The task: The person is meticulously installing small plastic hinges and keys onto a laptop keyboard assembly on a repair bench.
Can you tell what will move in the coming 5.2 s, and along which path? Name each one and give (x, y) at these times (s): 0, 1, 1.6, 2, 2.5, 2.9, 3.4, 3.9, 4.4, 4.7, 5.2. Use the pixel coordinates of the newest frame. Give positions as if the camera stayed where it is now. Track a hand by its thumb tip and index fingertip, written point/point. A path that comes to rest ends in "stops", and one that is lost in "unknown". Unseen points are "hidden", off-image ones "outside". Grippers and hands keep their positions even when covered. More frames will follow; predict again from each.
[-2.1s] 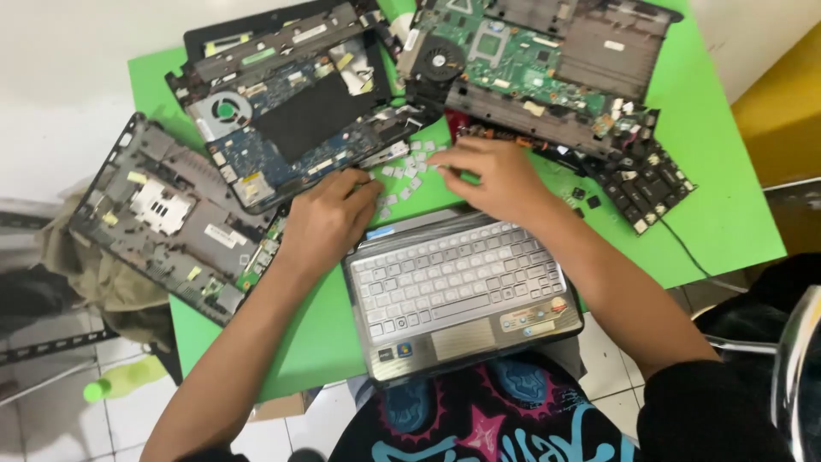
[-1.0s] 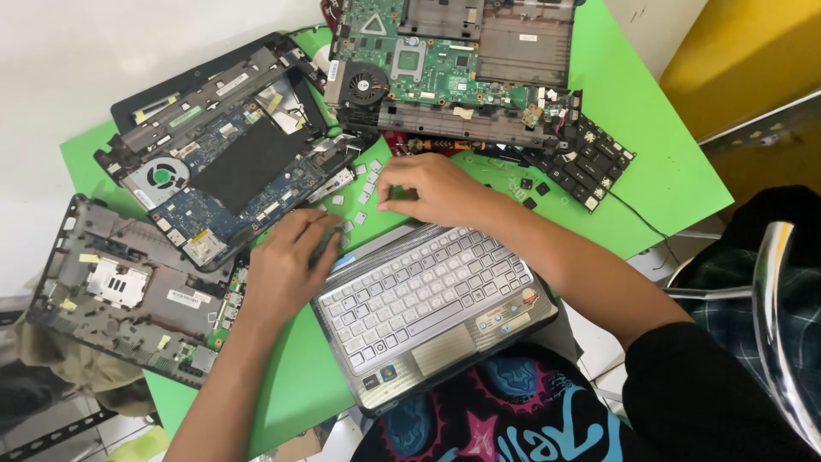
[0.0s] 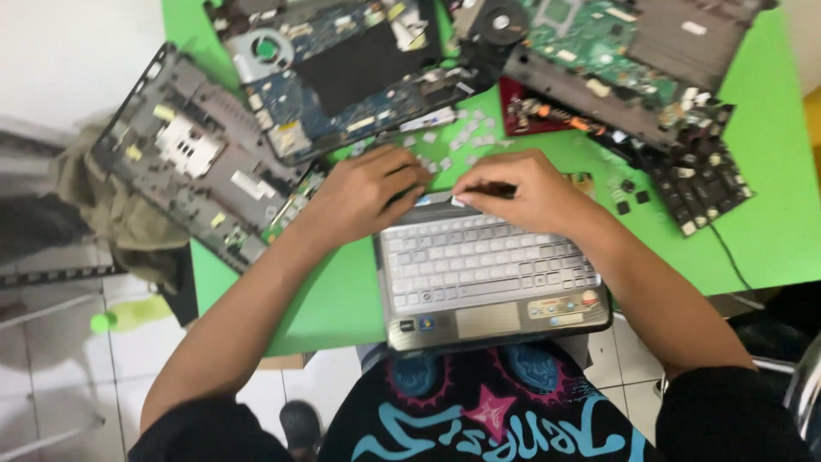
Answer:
small silver keycap: (458, 201) (439, 250) (435, 251) (437, 250) (436, 252) (435, 247) stops
left hand: (425, 187)/(422, 186) (425, 203)/(421, 198) (420, 228)/(427, 201) (423, 234)/(434, 199) (427, 251)/(445, 195) (422, 233)/(446, 192) (425, 215)/(437, 197) (421, 195)/(433, 181) (413, 180)/(416, 171) (387, 161)/(391, 160) (406, 156)/(406, 154)
right hand: (459, 199)/(454, 195) (446, 260)/(442, 252) (443, 263)/(443, 261) (445, 271)/(444, 262) (443, 270)/(448, 264) (434, 270)/(446, 270) (443, 265)/(446, 264) (439, 259)/(442, 254) (456, 232)/(447, 231) (480, 123)/(471, 123) (468, 145)/(462, 138)

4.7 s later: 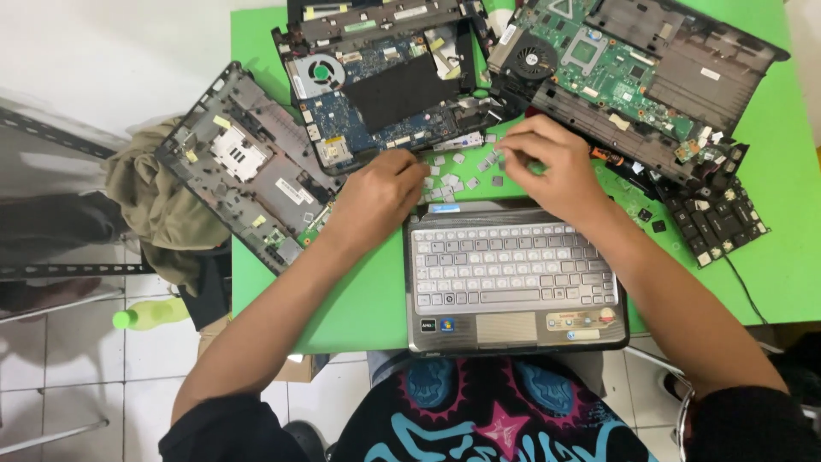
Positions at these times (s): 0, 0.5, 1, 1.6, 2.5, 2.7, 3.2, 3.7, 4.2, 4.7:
left hand: (417, 180)/(420, 179) (436, 176)/(435, 174) (443, 182)/(441, 182) (459, 171)/(466, 166) (456, 175)/(458, 171) (454, 176)/(453, 174) (452, 176)/(458, 175) (484, 192)/(485, 170) (453, 170)/(463, 160) (456, 182)/(453, 181)
right hand: (504, 150)/(496, 149) (492, 169)/(487, 163) (495, 170)/(492, 165) (497, 164)/(489, 154) (501, 161)/(494, 158) (508, 149)/(497, 144) (522, 144)/(509, 134) (503, 174)/(493, 152) (515, 155)/(504, 152) (522, 148)/(510, 133)

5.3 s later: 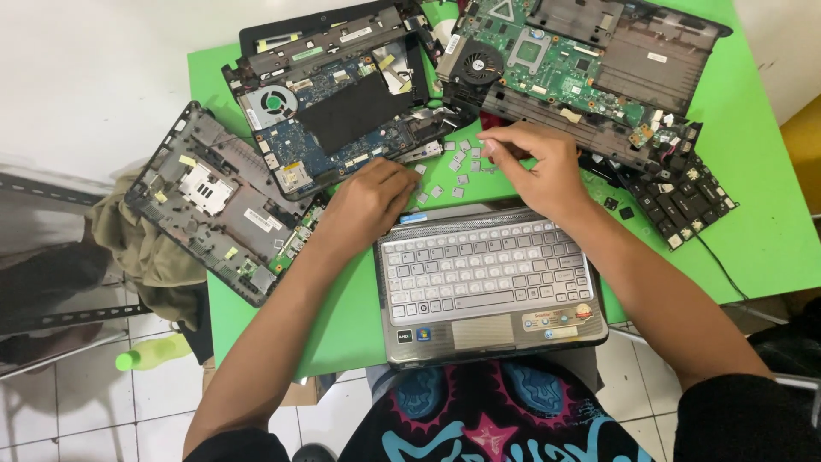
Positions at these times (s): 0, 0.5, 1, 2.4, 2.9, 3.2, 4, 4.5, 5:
small silver keycap: (486, 146) (466, 168) (476, 189) hidden hidden hidden hidden hidden hidden
small silver keycap: hidden hidden hidden hidden hidden hidden hidden (423, 188) (447, 208)
left hand: (415, 186)/(420, 183) (424, 185)/(430, 180) (389, 186)/(387, 190) (395, 205)/(392, 199) (393, 205)/(388, 194) (401, 200)/(388, 195) (404, 202)/(399, 187) (422, 193)/(419, 196) (439, 210)/(432, 220)
right hand: (488, 142)/(479, 139) (474, 167)/(457, 160) (483, 189)/(467, 182) (444, 256)/(427, 220) (447, 257)/(437, 221) (445, 246)/(440, 210) (452, 225)/(451, 201) (451, 215)/(446, 195) (461, 213)/(454, 212)

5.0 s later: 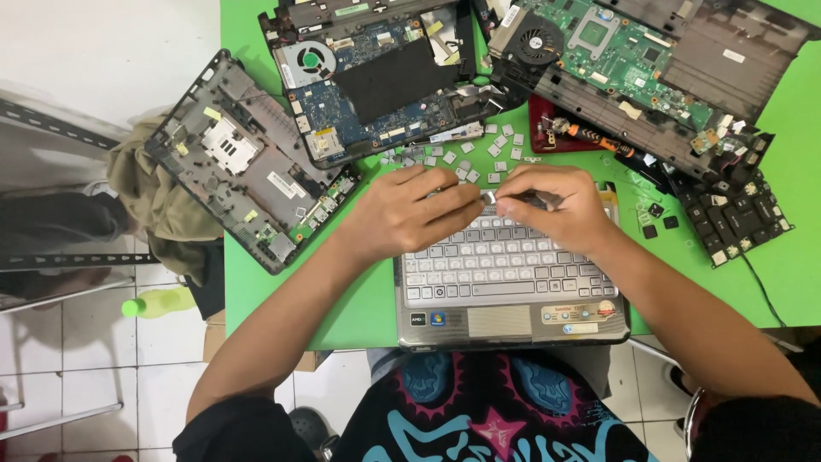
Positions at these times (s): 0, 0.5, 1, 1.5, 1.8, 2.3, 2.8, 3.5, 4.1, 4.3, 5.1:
small silver keycap: (489, 198) (487, 205) (483, 201) (479, 223) (471, 248) stops
left hand: (484, 199)/(474, 209) (486, 209)/(482, 193) (480, 204)/(486, 196) (463, 206)/(468, 201) (463, 205)/(462, 203) (461, 226)/(456, 213) (460, 248)/(464, 209) (463, 250)/(470, 209) (460, 253)/(471, 202) (460, 253)/(468, 196) (467, 256)/(469, 208)
right hand: (500, 205)/(492, 202) (492, 205)/(494, 204) (487, 209)/(486, 193) (490, 227)/(482, 227) (479, 258)/(476, 257) (481, 266)/(476, 260) (480, 265)/(475, 260) (475, 269)/(477, 263) (475, 269)/(480, 264) (473, 268)/(484, 267) (551, 174)/(545, 187)

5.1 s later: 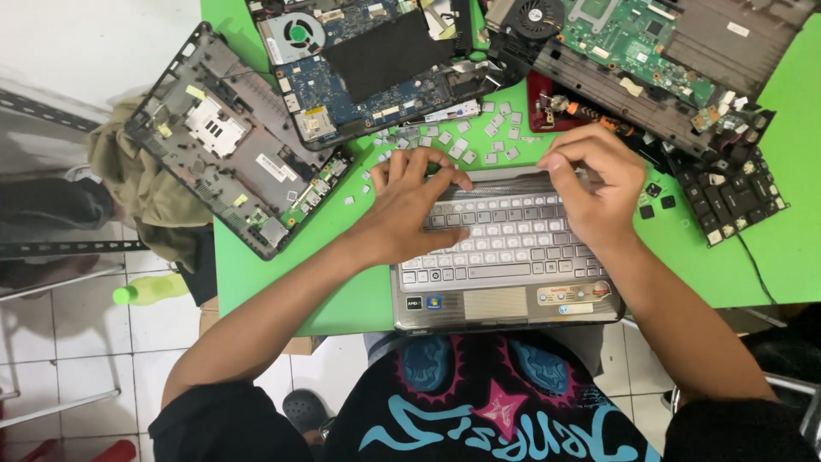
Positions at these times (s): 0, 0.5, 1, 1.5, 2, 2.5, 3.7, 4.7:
small silver keycap: hidden hidden hidden (514, 154) (518, 148) (474, 230) (476, 236) (484, 223)
left hand: (462, 237)/(464, 188) (464, 227)/(465, 186) (450, 183)/(449, 164) (454, 179)/(454, 174) (458, 184)/(459, 178) (463, 205)/(462, 202) (467, 219)/(465, 210) (468, 224)/(475, 199)
right hand: (548, 152)/(542, 166) (519, 125)/(509, 119) (537, 139)/(526, 140) (519, 153)/(516, 147) (521, 150)/(520, 146) (483, 228)/(478, 224) (485, 252)/(483, 245) (496, 221)/(487, 227)

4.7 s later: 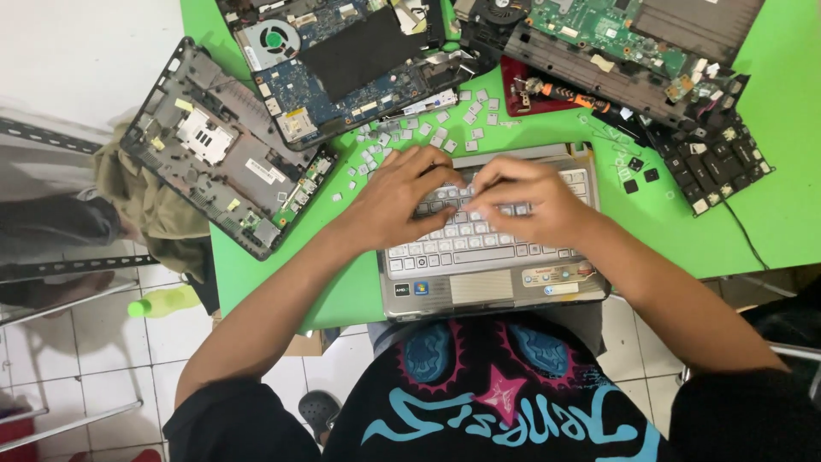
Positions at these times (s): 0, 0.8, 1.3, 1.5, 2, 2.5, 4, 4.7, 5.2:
small silver keycap: hidden hidden hidden hidden hidden hidden (492, 118) (474, 112) (469, 211)
left hand: (454, 212)/(458, 186) (443, 189)/(449, 168) (401, 153)/(411, 157) (406, 152)/(415, 158) (404, 151)/(409, 159) (405, 143)/(410, 142) (395, 146)/(394, 138) (400, 149)/(400, 144) (414, 156)/(412, 155)
right hand: (478, 206)/(471, 213) (528, 127)/(518, 135) (535, 119)/(525, 126) (536, 117)/(526, 125) (533, 120)/(523, 130) (526, 125)/(519, 132) (476, 186)/(487, 154) (482, 112)/(484, 109) (481, 207)/(474, 209)

